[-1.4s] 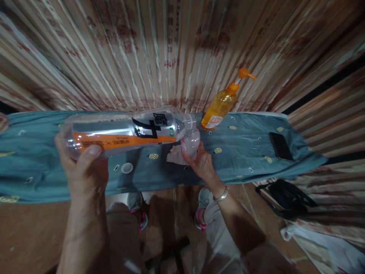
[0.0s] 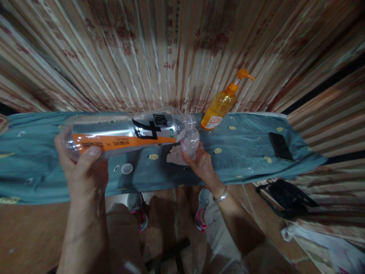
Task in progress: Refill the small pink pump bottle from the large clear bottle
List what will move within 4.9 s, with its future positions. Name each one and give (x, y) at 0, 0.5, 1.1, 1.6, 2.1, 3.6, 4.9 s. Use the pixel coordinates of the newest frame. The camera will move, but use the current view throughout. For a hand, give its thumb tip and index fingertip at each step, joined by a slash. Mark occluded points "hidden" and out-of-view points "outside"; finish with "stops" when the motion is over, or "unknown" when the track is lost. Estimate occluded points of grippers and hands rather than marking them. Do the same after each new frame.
left hand: (105, 148)/(78, 129) (103, 148)/(74, 127) (104, 142)/(93, 128) (105, 140)/(95, 122) (99, 140)/(95, 121) (99, 142)/(90, 125) (102, 146)/(61, 110)

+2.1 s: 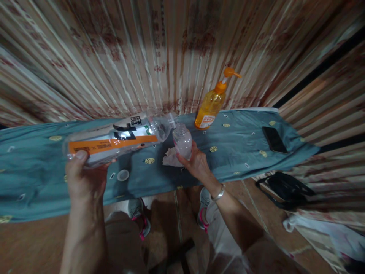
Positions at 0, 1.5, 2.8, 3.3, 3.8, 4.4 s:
large clear bottle with orange and silver label: (117, 140) (115, 139) (111, 139) stops
left hand: (89, 150)/(84, 131) (88, 152)/(78, 135) (91, 155)/(46, 124) (89, 155)/(39, 122) (87, 156)/(37, 121) (85, 156)/(36, 120)

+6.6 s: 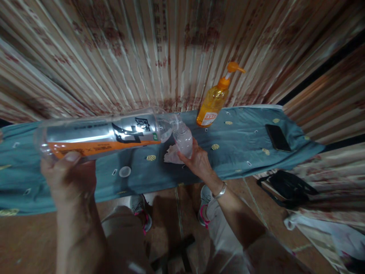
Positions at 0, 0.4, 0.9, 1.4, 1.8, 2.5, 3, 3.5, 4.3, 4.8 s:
left hand: (86, 154)/(30, 114) (87, 153)/(33, 116) (87, 154)/(34, 116) (87, 154)/(36, 116) (87, 154)/(40, 115) (88, 153)/(41, 116) (86, 154)/(39, 118) (85, 154)/(38, 120) (86, 155)/(38, 117) (86, 153)/(33, 116)

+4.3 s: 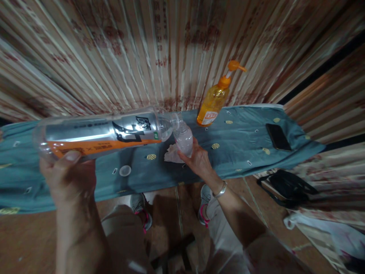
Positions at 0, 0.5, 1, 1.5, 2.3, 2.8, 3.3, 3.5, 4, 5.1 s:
left hand: (86, 153)/(37, 115) (86, 152)/(33, 114) (86, 154)/(37, 115) (86, 153)/(38, 115) (86, 154)/(37, 115) (86, 155)/(50, 123) (87, 154)/(58, 124) (88, 154)/(41, 117) (89, 154)/(60, 124) (89, 152)/(56, 130)

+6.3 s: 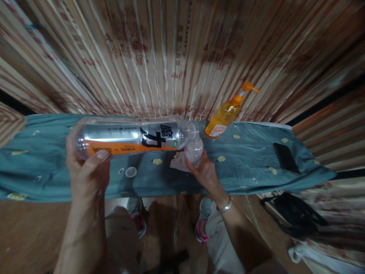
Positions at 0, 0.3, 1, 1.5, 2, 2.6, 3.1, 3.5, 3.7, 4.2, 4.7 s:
left hand: (115, 151)/(90, 127) (115, 151)/(96, 129) (115, 152)/(88, 126) (113, 153)/(83, 123) (113, 154)/(82, 123) (113, 151)/(86, 123) (115, 151)/(86, 123) (114, 151)/(88, 122) (115, 152)/(87, 122) (116, 154)/(84, 123) (115, 153)/(87, 124)

